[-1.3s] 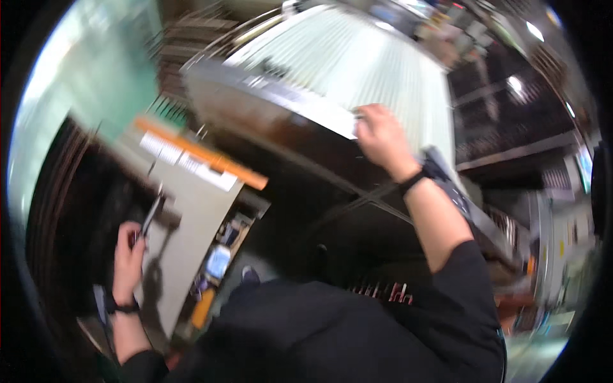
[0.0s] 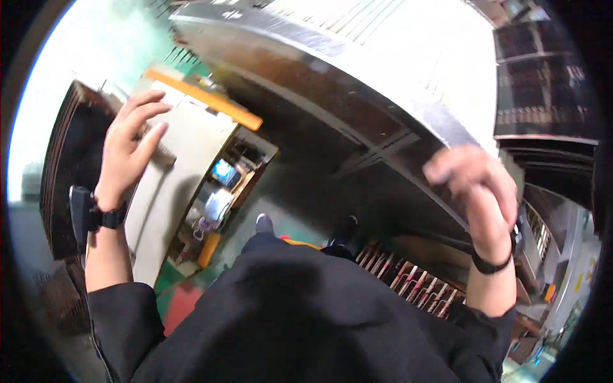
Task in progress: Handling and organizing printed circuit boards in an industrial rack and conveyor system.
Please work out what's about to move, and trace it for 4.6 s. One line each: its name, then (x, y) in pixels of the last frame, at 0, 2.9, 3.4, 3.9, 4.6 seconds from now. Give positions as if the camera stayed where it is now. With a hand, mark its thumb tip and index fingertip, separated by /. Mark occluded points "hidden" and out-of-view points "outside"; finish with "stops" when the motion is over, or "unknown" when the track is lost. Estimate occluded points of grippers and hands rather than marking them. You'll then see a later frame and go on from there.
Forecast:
bunch of black circuit boards: hidden hidden (66, 126) (29, 161) (37, 224)

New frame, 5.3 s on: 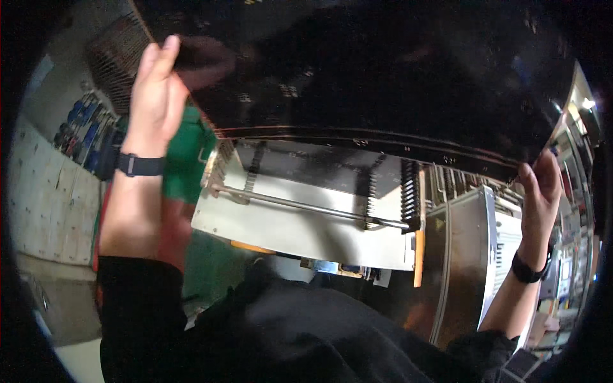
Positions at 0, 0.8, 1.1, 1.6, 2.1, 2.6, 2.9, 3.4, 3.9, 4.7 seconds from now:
bunch of black circuit boards: (364, 67) (336, 81) (349, 93) (340, 93) (332, 91) (350, 109) (338, 103) (353, 115) (349, 105) (351, 103)
left hand: (172, 41)/(190, 37) (204, 78)/(205, 73) (192, 86)/(198, 81) (203, 81)/(205, 79) (198, 92)/(202, 86) (199, 100)/(202, 93) (208, 99)/(213, 92) (207, 109)/(201, 91) outside (281, 62)/(291, 18)
right hand: (524, 165)/(530, 149) (463, 171)/(466, 169) (433, 165)/(438, 164) (426, 174)/(431, 172) (441, 188)/(445, 184) (420, 188)/(429, 190) (441, 198)/(446, 190) (427, 197)/(431, 194) (510, 93)/(510, 69) (468, 88)/(458, 74)

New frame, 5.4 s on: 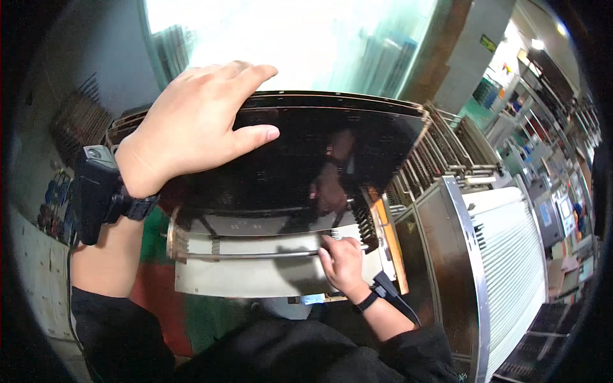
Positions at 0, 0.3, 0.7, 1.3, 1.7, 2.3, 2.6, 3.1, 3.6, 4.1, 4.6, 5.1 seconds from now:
bunch of black circuit boards: (287, 158) (312, 162) (309, 168) (300, 161) (300, 161) (278, 164) (276, 163) (278, 167) (268, 161) (254, 163) (273, 163) (265, 202)
left hand: (259, 128)/(270, 68) (277, 147)/(293, 86) (266, 154)/(287, 91) (319, 255)/(330, 232) (327, 265)/(326, 246) (331, 257)/(331, 247) (329, 257)/(327, 249) (330, 256)/(330, 246) (327, 257)/(330, 247) (331, 257)/(324, 255) (328, 257)/(327, 248) (332, 258)/(333, 244)
right hand: (322, 250)/(326, 240) (328, 248)/(330, 232) (328, 258)/(325, 241) (323, 258)/(323, 243) (409, 139)/(425, 97) (399, 124)/(408, 122) (382, 137)/(386, 119) (377, 144)/(380, 130) (385, 118)/(388, 103) (397, 120)/(397, 113) (309, 121)/(312, 81) (322, 158)/(314, 133)

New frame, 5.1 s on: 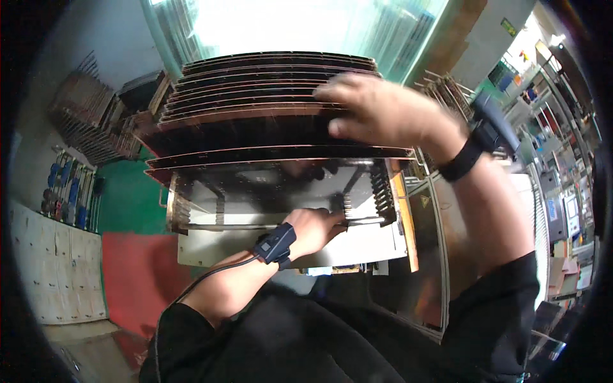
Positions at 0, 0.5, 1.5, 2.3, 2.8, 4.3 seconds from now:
slotted metal rack of circuit boards: (283, 148) (283, 148) (283, 148) (305, 154) (309, 178) (267, 180)
left hand: (342, 231)/(344, 215) (337, 230)/(332, 226) (315, 253)/(322, 238) (100, 274)/(102, 267) (155, 188)/(158, 188) (221, 174)/(237, 150)
right hand: (337, 119)/(328, 92) (351, 235)/(349, 203) (362, 228)/(372, 233) (394, 225)/(393, 231) (391, 274)/(400, 271) unknown

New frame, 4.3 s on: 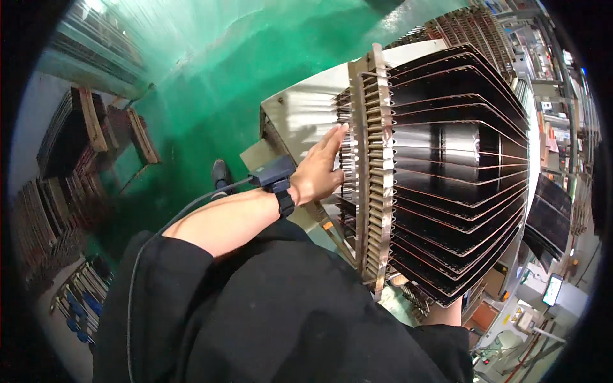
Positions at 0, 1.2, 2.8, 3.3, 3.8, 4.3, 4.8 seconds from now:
slotted metal rack of circuit boards: (436, 172) (450, 178) outside outside outside hidden hidden
left hand: (339, 171)/(343, 125) (369, 207)/(377, 202) outside outside unknown

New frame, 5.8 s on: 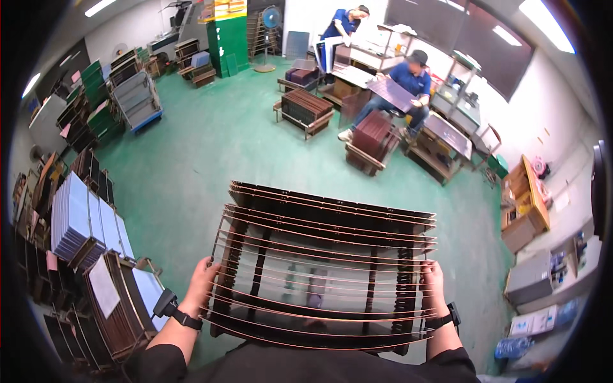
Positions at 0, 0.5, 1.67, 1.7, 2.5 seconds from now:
slotted metal rack of circuit boards: (321, 268) (304, 149) (308, 92) stops
left hand: (216, 265)/(213, 260) (228, 148)/(229, 150) (277, 70)/(278, 76) (277, 70)/(278, 77) (274, 92)/(276, 95)
right hand: (423, 265)/(422, 266) (374, 132)/(373, 137) (349, 100)/(346, 104) (348, 101)/(345, 106) (309, 131)/(306, 133)

